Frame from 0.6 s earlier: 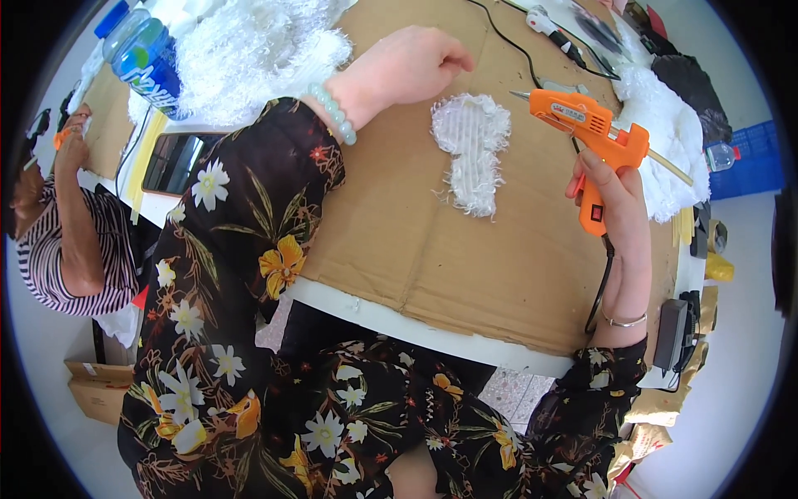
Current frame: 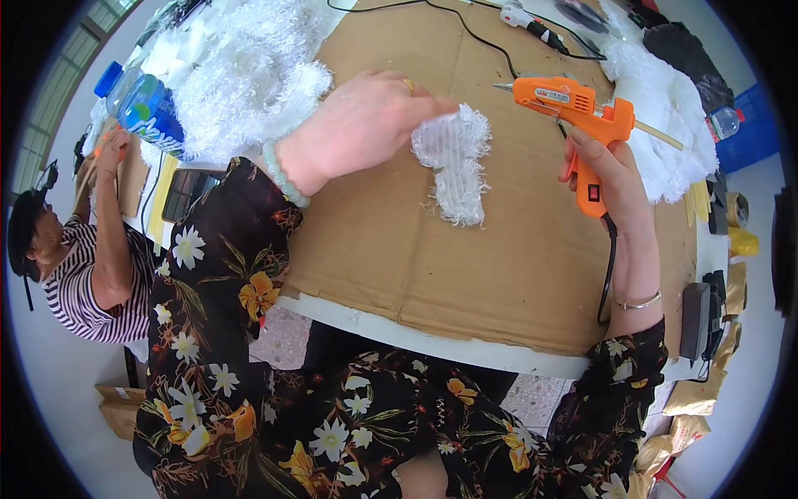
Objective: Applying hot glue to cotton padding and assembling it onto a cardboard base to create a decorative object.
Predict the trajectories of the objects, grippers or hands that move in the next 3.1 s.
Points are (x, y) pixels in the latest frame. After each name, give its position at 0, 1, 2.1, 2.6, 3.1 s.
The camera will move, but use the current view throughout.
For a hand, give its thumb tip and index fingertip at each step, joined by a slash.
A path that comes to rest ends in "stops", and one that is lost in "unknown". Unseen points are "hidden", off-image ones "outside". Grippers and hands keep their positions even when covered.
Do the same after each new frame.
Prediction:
orange hot glue gun: (576, 115) (597, 108) (589, 109) stops
left hand: (407, 120)/(444, 115) (418, 135)/(450, 130) (442, 72)/(449, 70) (458, 53)/(483, 42) (447, 167)/(470, 167)
right hand: (577, 126)/(567, 138) (603, 106)/(583, 117) (586, 105)/(567, 122) (583, 96)/(567, 114) (591, 103)/(575, 116)

